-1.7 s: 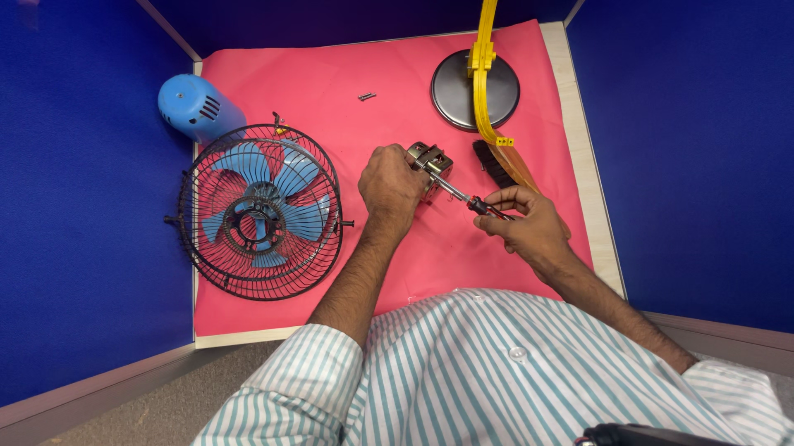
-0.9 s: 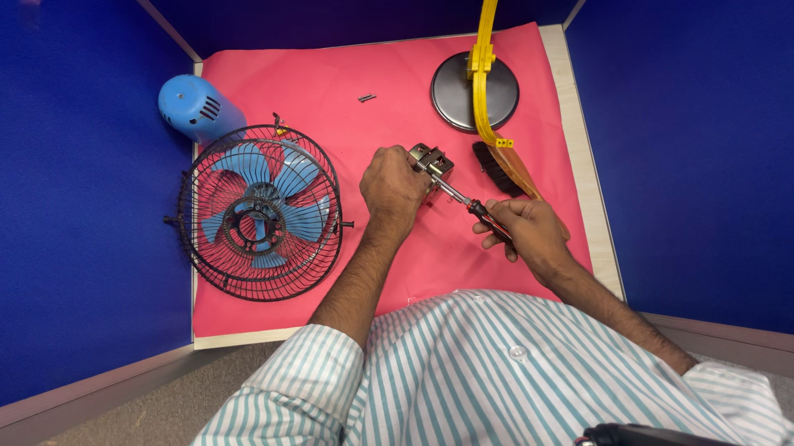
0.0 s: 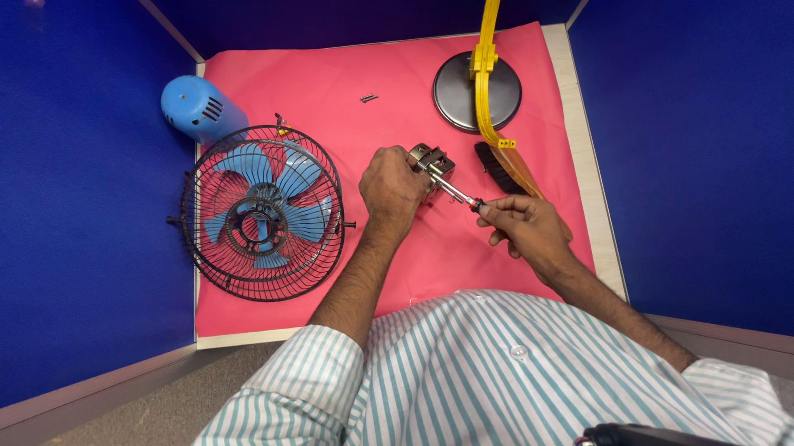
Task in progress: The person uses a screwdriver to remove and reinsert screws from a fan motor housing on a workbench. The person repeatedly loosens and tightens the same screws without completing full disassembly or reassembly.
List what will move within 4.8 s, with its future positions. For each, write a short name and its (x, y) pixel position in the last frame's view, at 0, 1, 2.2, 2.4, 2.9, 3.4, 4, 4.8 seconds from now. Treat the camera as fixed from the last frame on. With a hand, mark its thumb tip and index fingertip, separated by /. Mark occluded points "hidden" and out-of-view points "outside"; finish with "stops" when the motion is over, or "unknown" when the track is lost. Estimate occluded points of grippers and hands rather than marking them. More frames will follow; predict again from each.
left hand: (427, 175)/(411, 174) (432, 193)/(417, 149) (429, 191)/(403, 157) stops
right hand: (487, 212)/(485, 213) (471, 212)/(471, 191) (476, 212)/(475, 198) (476, 211)/(475, 202) (481, 204)/(464, 211) (468, 210)/(468, 191) (470, 206)/(470, 187) (468, 210)/(464, 185)

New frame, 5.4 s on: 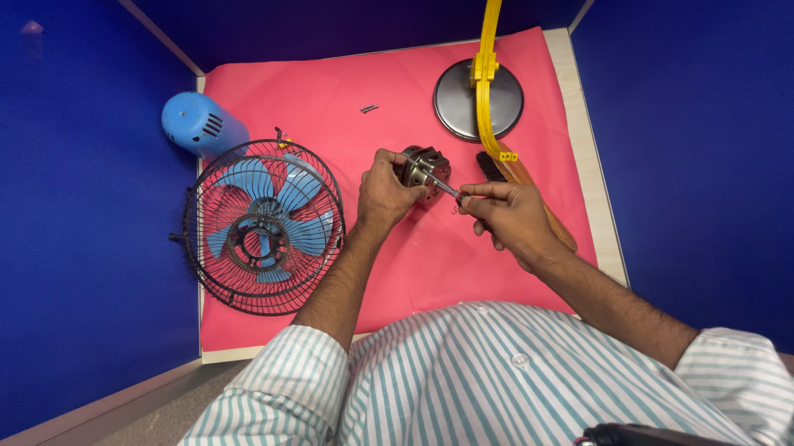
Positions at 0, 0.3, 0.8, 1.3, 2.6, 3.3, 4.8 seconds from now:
metal fan motor: (426, 173) (421, 177) (424, 186) (423, 194) (419, 193) (418, 193) (412, 193)
screwdriver with dark red handle: (462, 198) (457, 207) (508, 196) (478, 201) (451, 179) (453, 180) (421, 164)
left hand: (426, 193)/(399, 164) (426, 197)/(393, 173) (421, 198)/(390, 183) (411, 198)/(405, 188) (408, 197)/(394, 186) (406, 197)/(393, 187) (415, 200)/(386, 182)
right hand: (467, 203)/(460, 194) (462, 217)/(456, 206) (498, 213)/(496, 212) (470, 219)/(470, 211) (446, 184)/(446, 198) (446, 186)/(446, 198) (415, 192)/(423, 186)

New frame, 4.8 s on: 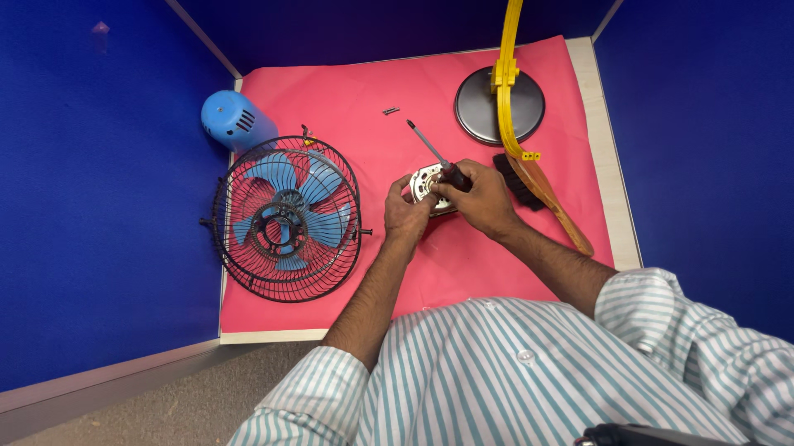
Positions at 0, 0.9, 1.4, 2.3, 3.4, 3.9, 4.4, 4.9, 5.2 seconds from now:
screwdriver with dark red handle: (443, 162) (445, 163) (451, 167) (481, 186) (475, 189) stops
long dark screw: (390, 110) (390, 110) (390, 110) (390, 110) (390, 110) (390, 110) (418, 124) (406, 158) (406, 158)
long dark screw: (392, 113) (392, 113) (392, 113) (392, 113) (392, 113) (392, 113) (422, 116) (398, 135) (423, 134)
left hand: (435, 197)/(408, 178) (431, 197)/(434, 203) (440, 198)/(434, 214) (438, 195)/(430, 210) (401, 153)/(399, 147) (401, 113)/(402, 89) (418, 122)/(415, 118) (405, 142)/(406, 133) (435, 135)/(426, 128)
right hand: (436, 189)/(444, 183) (437, 189)/(443, 186) (442, 192)/(447, 187) (481, 205)/(486, 182) (485, 163)/(473, 156) (487, 156)/(473, 149) (481, 154)/(470, 149) (477, 149)/(466, 143) (475, 135)/(468, 127)

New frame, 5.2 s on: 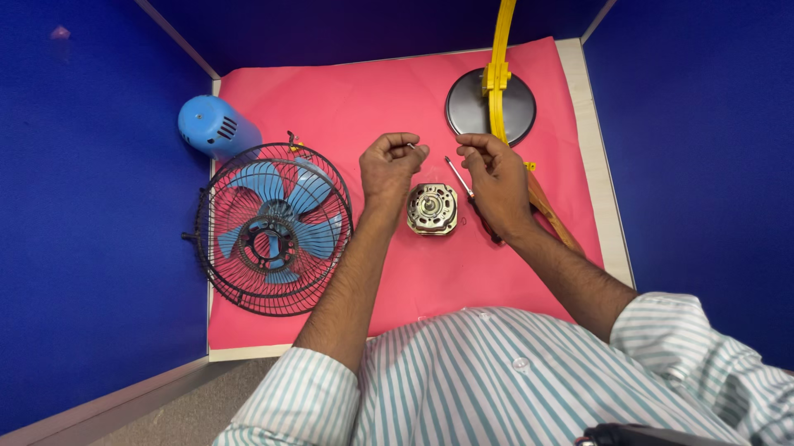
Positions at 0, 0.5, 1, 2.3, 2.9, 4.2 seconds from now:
long dark screw: (414, 147) (447, 197) (437, 235) (442, 235) (452, 230) (421, 254)
left hand: (426, 147)/(417, 140) (442, 177)/(441, 180) (431, 217)/(433, 214) (436, 227)/(441, 226) (434, 222)/(441, 219) (411, 241)/(423, 238)
right hand: (467, 149)/(459, 140) (447, 203)/(448, 186) (443, 225)/(438, 215) (447, 225)/(438, 229) (450, 235)/(446, 217) (431, 251)/(429, 242)

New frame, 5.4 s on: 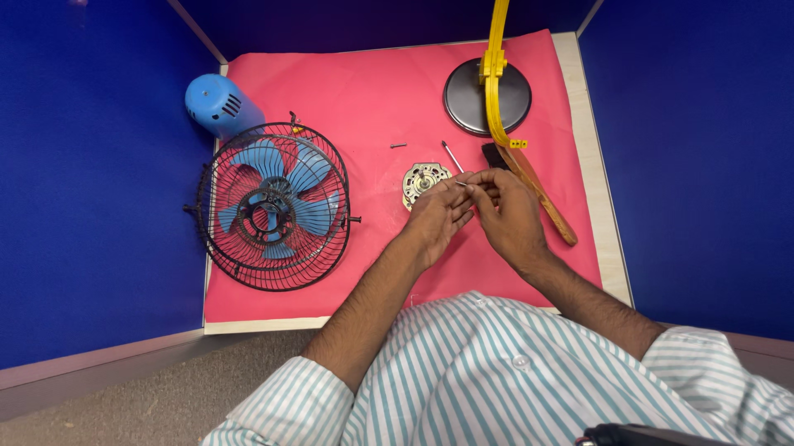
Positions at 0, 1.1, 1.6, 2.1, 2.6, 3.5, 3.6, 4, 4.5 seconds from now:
long dark screw: (464, 185) (468, 175) (459, 170) (450, 165) (446, 164) (446, 166) (446, 168) (444, 168) (435, 166)
left hand: (458, 189)/(474, 182) (413, 177)/(407, 189) (410, 180)/(403, 191) (411, 180)/(404, 190) (408, 180)/(404, 189) (410, 180)/(405, 190) (410, 182)/(406, 192) (409, 167)/(411, 167) (409, 151)/(407, 153)
right hand: (473, 187)/(471, 184) (467, 180)/(462, 173) (466, 164)/(462, 161) (456, 163)/(455, 164) (451, 162)/(452, 167) (453, 165)/(450, 173) (452, 166)/(451, 174) (451, 169)/(457, 167) (443, 170)/(457, 168)

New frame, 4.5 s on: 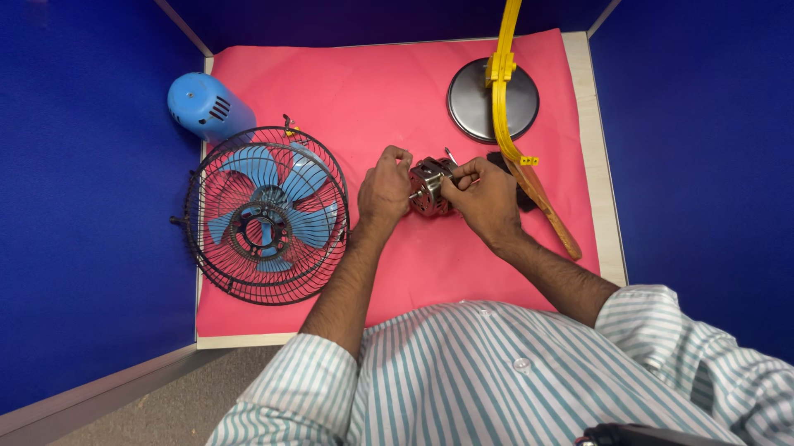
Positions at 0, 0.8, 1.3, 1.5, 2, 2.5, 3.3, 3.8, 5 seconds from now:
metal fan motor: (432, 188) (422, 173) (418, 175) (418, 176) (419, 182) (417, 179) (417, 176) (419, 174) (418, 185)
long dark screw: (437, 177) hidden hidden hidden (414, 177) (412, 174) (414, 172) (414, 173) (412, 183)
left hand: (410, 160)/(408, 161) (422, 170)/(429, 168) (413, 174)/(418, 171) (406, 176)/(414, 174) (412, 189)/(429, 177) (403, 182)/(421, 177) (390, 184)/(409, 174) (399, 182)/(415, 175) (418, 199)/(417, 186)
right hand: (444, 182)/(458, 179) (427, 174)/(444, 173) (417, 181)/(433, 177) (422, 181)/(434, 177) (429, 181)/(442, 177) (436, 177)/(430, 170) (410, 219)/(409, 204) (407, 209)/(408, 203) (441, 180)/(445, 184)

